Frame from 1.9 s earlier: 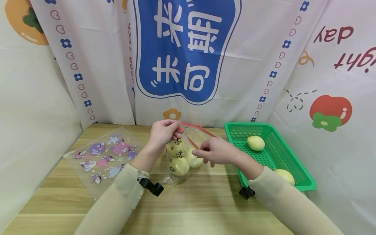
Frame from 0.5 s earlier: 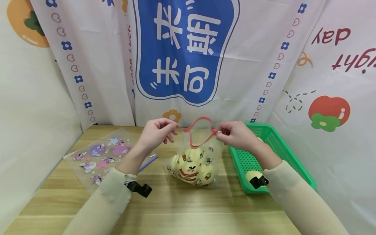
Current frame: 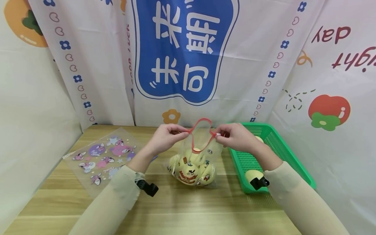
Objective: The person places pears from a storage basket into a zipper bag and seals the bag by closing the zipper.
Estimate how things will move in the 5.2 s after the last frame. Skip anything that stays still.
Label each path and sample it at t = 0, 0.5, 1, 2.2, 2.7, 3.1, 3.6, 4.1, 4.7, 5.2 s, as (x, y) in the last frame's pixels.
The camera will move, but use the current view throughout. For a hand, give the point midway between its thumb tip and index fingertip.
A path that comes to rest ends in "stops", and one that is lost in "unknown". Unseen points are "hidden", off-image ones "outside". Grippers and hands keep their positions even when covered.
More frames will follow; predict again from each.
Mickey zipper bag with red seal, filled with pears: (195, 160) (194, 157) (191, 149) (188, 154) (190, 154) (190, 158) (196, 159) (196, 160) (192, 158) (189, 157)
left hand: (183, 134) (176, 127) (156, 122) (150, 131) (159, 122) (204, 127) (216, 132) (216, 134) (205, 136) (193, 135)
right hand: (211, 139) (214, 146) (221, 137) (218, 135) (218, 136) (217, 135) (216, 135) (217, 136) stops

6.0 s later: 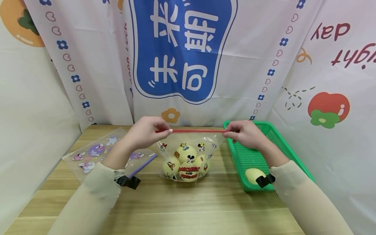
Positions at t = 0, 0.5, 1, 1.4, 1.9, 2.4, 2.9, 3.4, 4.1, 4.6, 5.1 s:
Mickey zipper bag with red seal, filled with pears: (189, 155) (187, 155) (187, 155) (188, 155) (189, 155) (190, 148) (189, 130) (191, 124) stops
left hand: (166, 133) (154, 133) (149, 132) (152, 141) (154, 142) (152, 137) (155, 120) (159, 112) (161, 113) (155, 114) (150, 137)
right hand: (219, 136) (218, 135) (218, 135) (217, 135) (216, 143) (217, 134) (215, 119) (214, 111) (213, 114) (218, 116) (211, 129)

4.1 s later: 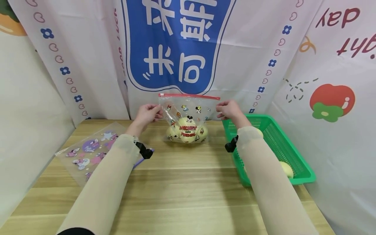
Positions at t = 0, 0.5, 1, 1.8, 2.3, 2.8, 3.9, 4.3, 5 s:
cartoon zipper bag with purple seal: (96, 152) (96, 152) (96, 152) (101, 155) (115, 170) (154, 170) (168, 153) (175, 158) (179, 156)
left hand: (157, 107) (151, 108) (146, 133) (125, 169) (144, 162) (168, 142) (151, 128) (165, 131) (171, 129)
right hand: (211, 107) (216, 110) (209, 124) (187, 147) (186, 146) (176, 142) (194, 138) (198, 137) (203, 134)

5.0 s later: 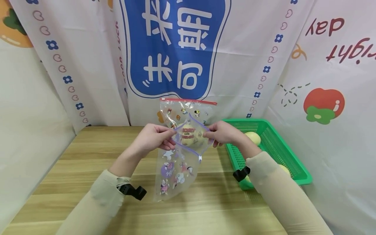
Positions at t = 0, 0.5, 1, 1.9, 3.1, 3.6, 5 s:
cartoon zipper bag with purple seal: (178, 159) (179, 161) (176, 163) (174, 166) stops
yellow pear: (249, 178) (249, 178) (249, 178) (253, 175) (247, 152) (238, 128) (186, 150)
right hand: (201, 139) (205, 133) (231, 129) (240, 170) (240, 147) (231, 123) (176, 149)

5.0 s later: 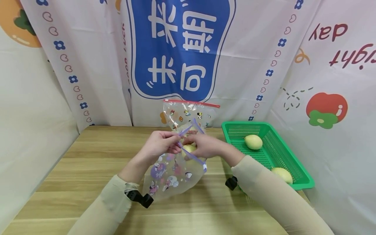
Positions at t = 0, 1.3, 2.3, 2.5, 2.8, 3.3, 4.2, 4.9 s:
yellow pear: (190, 151) (179, 168) stops
yellow pear: (282, 176) (282, 176) (282, 176) (282, 176) (282, 176) (282, 176) (275, 177) (265, 157)
right hand: (178, 150) (192, 145) (243, 140) (250, 146) (258, 157) (264, 166) (264, 172) (254, 153)

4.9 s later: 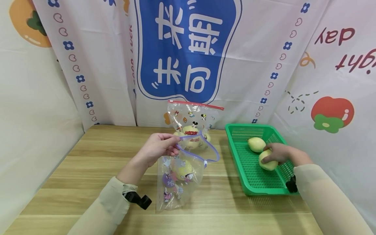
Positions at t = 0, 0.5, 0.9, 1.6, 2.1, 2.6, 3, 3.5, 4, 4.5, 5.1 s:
yellow pear: (182, 170) (182, 170) (182, 169) (182, 170) (182, 170) (181, 170) (175, 172) stops
yellow pear: (269, 160) (257, 147) (246, 135) (222, 135) (205, 145) (197, 154) (181, 182) stops
right hand: (257, 156) (249, 140) (239, 129) (214, 131) (196, 143) (190, 150) (195, 149) (206, 143) (219, 133) (237, 128) (249, 135)

